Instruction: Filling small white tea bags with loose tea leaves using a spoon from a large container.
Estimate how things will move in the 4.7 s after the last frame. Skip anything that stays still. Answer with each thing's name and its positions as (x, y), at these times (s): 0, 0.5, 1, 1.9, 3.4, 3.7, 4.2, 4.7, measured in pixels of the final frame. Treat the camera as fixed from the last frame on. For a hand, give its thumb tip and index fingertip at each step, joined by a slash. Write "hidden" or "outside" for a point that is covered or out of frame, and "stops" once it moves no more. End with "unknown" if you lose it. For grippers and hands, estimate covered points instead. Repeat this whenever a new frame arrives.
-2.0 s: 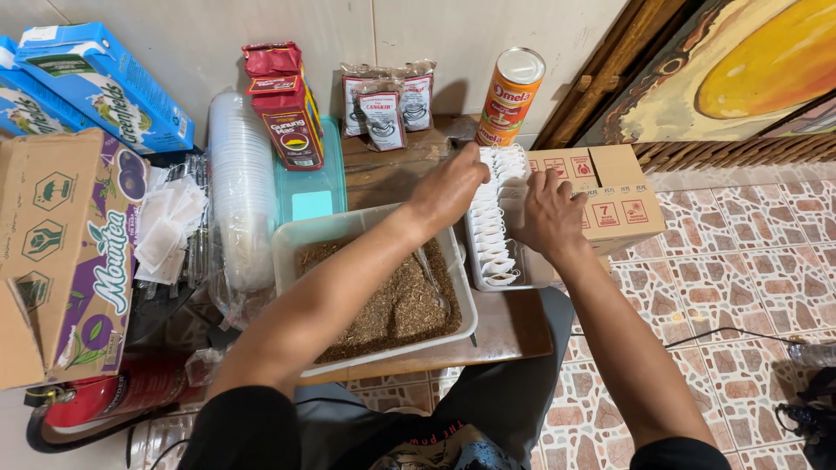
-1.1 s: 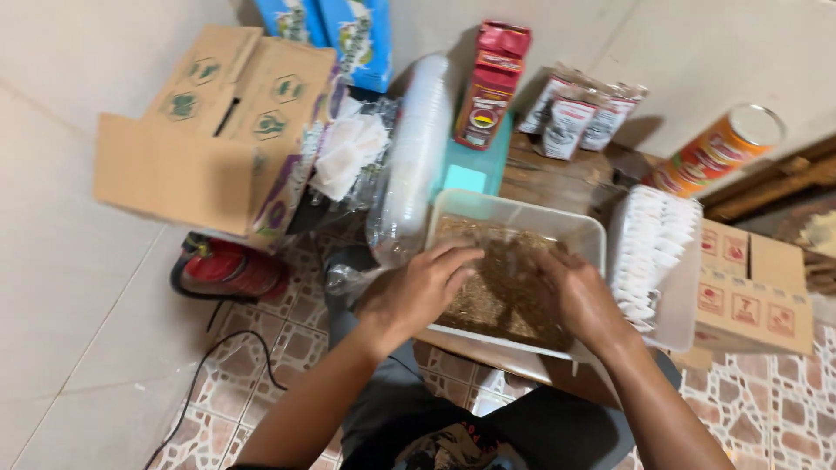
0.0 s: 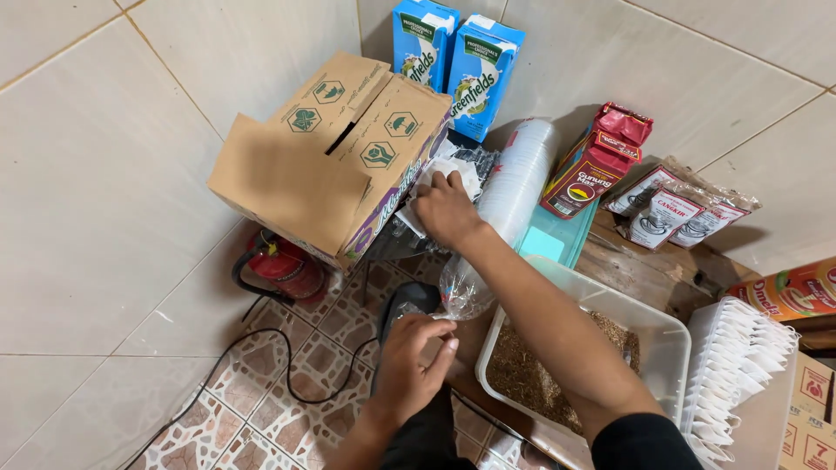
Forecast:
small white tea bag: (441, 175) (460, 203) (498, 248) (541, 304) (622, 398) (630, 395) (601, 357) (568, 339)
metal spoon: (628, 350) (628, 350) (628, 350) (628, 350) (628, 350) (628, 350) (628, 350) (622, 403)
left hand: (454, 339)/(453, 325) (445, 280)/(435, 263) (503, 251)/(500, 258) (545, 289)/(539, 288) (646, 433)/(653, 391) (657, 429)/(662, 386) (610, 383)/(623, 347) (575, 364)/(587, 321)
right hand: (422, 216)/(427, 217) (473, 187)/(468, 194) (498, 235)/(499, 232) (546, 316)/(543, 295) (626, 421)/(648, 428) (625, 416)/(650, 425) (673, 410)/(684, 417) (622, 356)/(644, 353)

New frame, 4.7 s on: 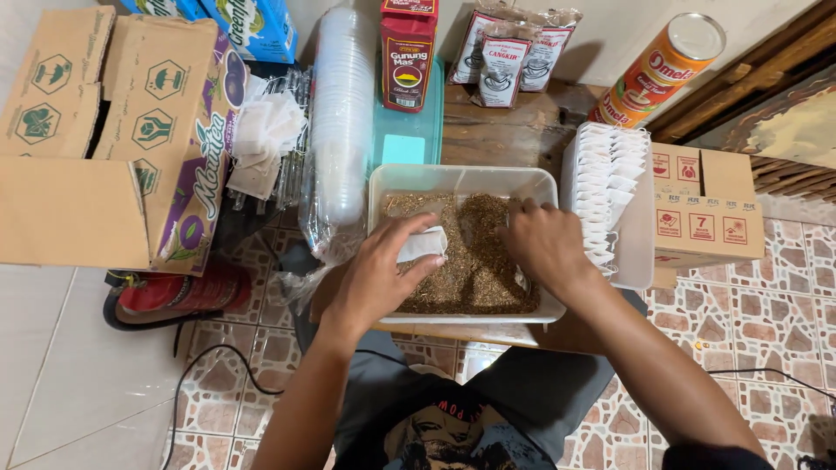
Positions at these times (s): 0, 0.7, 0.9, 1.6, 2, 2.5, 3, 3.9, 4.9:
metal spoon: (519, 270) (556, 269) (537, 208) (517, 276) (478, 244) (474, 267) (529, 291) (497, 296) (476, 239)
right hand: (499, 230)/(517, 217) (602, 273)/(583, 263) (564, 211)/(552, 211) (543, 281)/(533, 280) (505, 241)/(495, 241) (500, 262)/(488, 267) (553, 306)/(544, 299) (532, 307)/(518, 299) (480, 223)/(476, 222)

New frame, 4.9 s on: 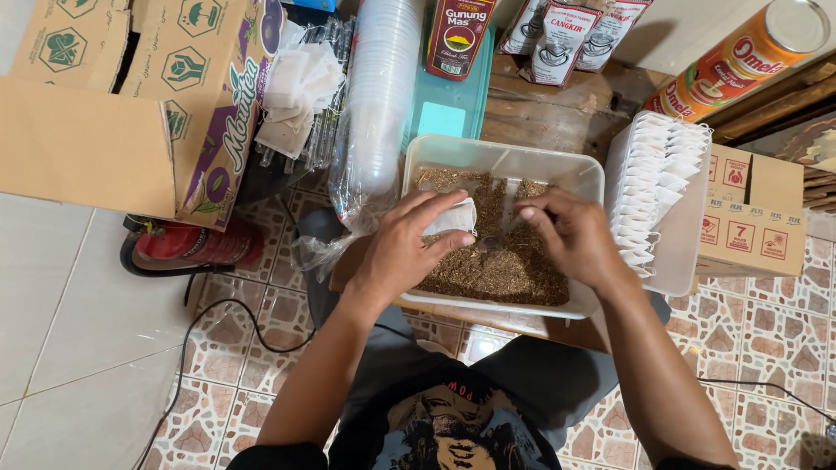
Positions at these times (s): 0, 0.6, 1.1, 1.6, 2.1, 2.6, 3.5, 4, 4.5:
small white tea bag: (452, 218) (450, 217) (462, 219) (483, 234) (495, 238) (489, 228) (486, 225) (472, 222) (473, 229)
metal spoon: (513, 225) (511, 240) (547, 238) (586, 231) (568, 220) (548, 223) (541, 225) (574, 216) (521, 234)
left hand: (469, 239)/(460, 194) (468, 238)/(463, 187) (480, 244)/(475, 182) (499, 261)/(495, 198) (507, 263)/(508, 207) (495, 259)/(492, 196) (486, 245)/(496, 194) (480, 244)/(479, 191) (491, 255)/(487, 195)
right hand: (521, 208)/(516, 206) (511, 229)/(501, 226) (573, 220)/(563, 210) (626, 213)/(618, 202) (604, 206)/(596, 191) (563, 214)/(553, 200) (562, 218)/(551, 206) (616, 208)/(607, 204) (518, 226)/(509, 220)

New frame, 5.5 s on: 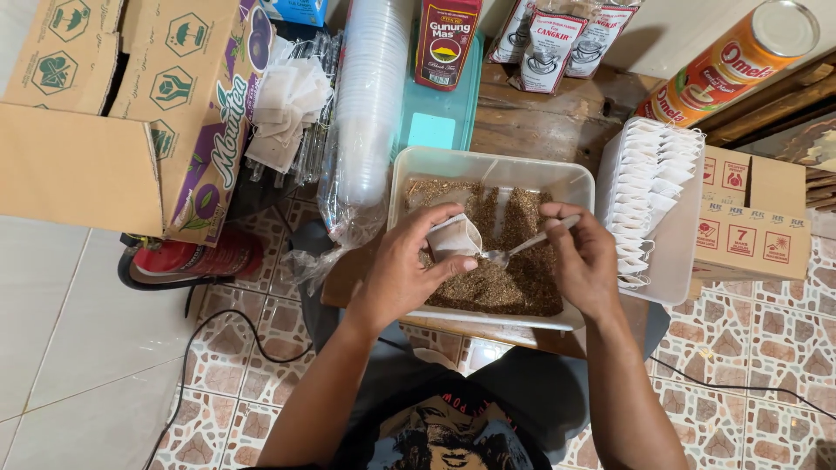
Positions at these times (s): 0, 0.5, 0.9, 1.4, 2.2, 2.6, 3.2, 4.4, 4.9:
metal spoon: (529, 243) (572, 228) (548, 223) (535, 222) (519, 219) (494, 219) (503, 221) (519, 255) (513, 252)
left hand: (474, 263)/(460, 205) (472, 269)/(465, 210) (470, 273)/(461, 214) (471, 279)/(463, 217) (455, 267)/(459, 204) (457, 261)/(449, 195) (452, 259)/(443, 201) (461, 278)/(461, 224) (464, 273)/(465, 218)
right hand: (554, 221)/(543, 205) (608, 211)/(603, 193) (582, 200)/(576, 182) (568, 200)/(561, 184) (544, 204)/(536, 190) (513, 212)/(505, 201) (525, 214)/(511, 201) (549, 257)/(536, 243) (535, 251)/(523, 235)

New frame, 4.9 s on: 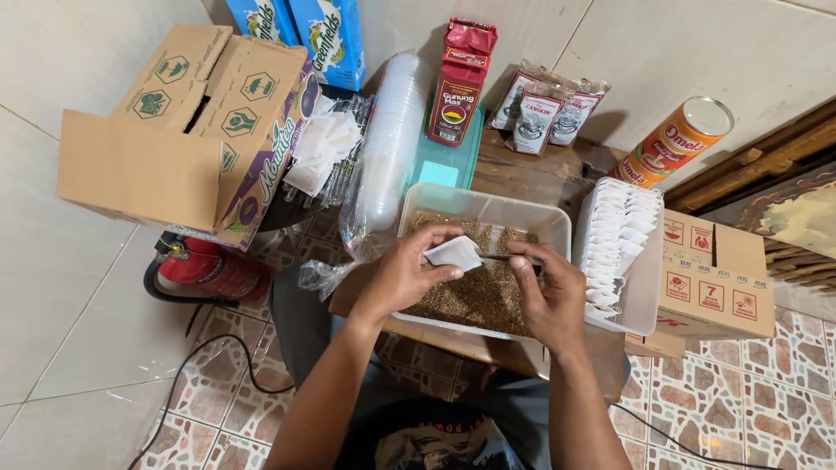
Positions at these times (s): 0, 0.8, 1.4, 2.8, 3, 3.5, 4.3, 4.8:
small white tea bag: (455, 255) (443, 251) (439, 260) (447, 265) (446, 266) (446, 272) (474, 271) (484, 265)
metal spoon: (500, 257) (488, 299) (477, 284) (498, 290) (505, 287) (529, 281) (528, 261) (542, 258)
left hand: (460, 274)/(464, 230) (457, 269)/(451, 225) (447, 278)/(445, 231) (468, 293)/(456, 242) (466, 290)/(456, 242) (450, 290)/(451, 251) (483, 299)/(474, 255) (480, 281)/(482, 249)
right hand: (518, 258)/(508, 244) (504, 300)/(498, 293) (485, 291)/(476, 286) (515, 288)/(505, 281) (524, 282)/(512, 274) (557, 271)/(550, 255) (553, 253)/(545, 237) (563, 257)/(556, 248)

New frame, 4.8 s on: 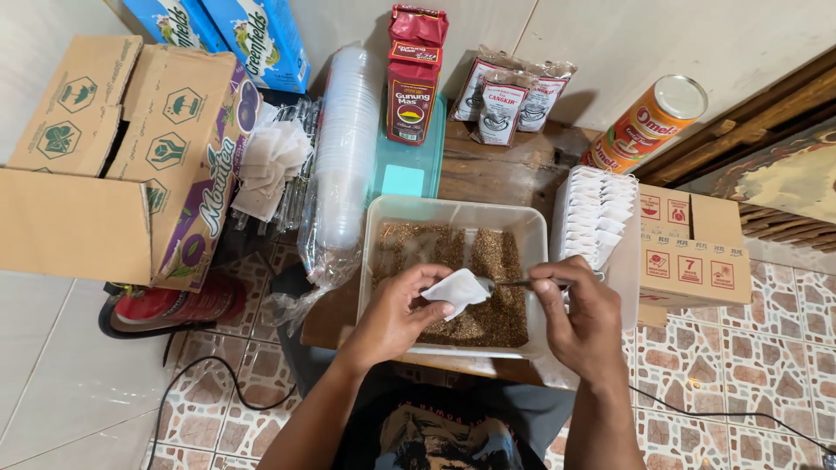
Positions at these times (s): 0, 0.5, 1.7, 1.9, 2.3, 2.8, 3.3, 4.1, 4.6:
small white tea bag: (456, 291) (453, 284) (449, 290) (450, 293) (450, 290) (455, 291) (416, 276) (415, 277) (414, 284)
metal spoon: (516, 283) (510, 280) (508, 290) (501, 291) (511, 289) (508, 287) (521, 271) (456, 292) (469, 294)
left hand: (454, 311)/(453, 273) (448, 304)/(445, 273) (452, 312)/(447, 272) (451, 312)/(448, 269) (453, 314)/(451, 274) (456, 309)/(457, 271) (432, 297)/(427, 252) (429, 299)/(423, 252) (422, 311)/(420, 255)
right hand: (539, 281)/(530, 271) (536, 280)/(526, 270) (538, 290)/(524, 281) (524, 289)/(513, 281) (542, 286)/(530, 280) (534, 286)/(522, 276) (566, 274)/(559, 266) (474, 294)/(462, 290) (489, 295)/(479, 289)

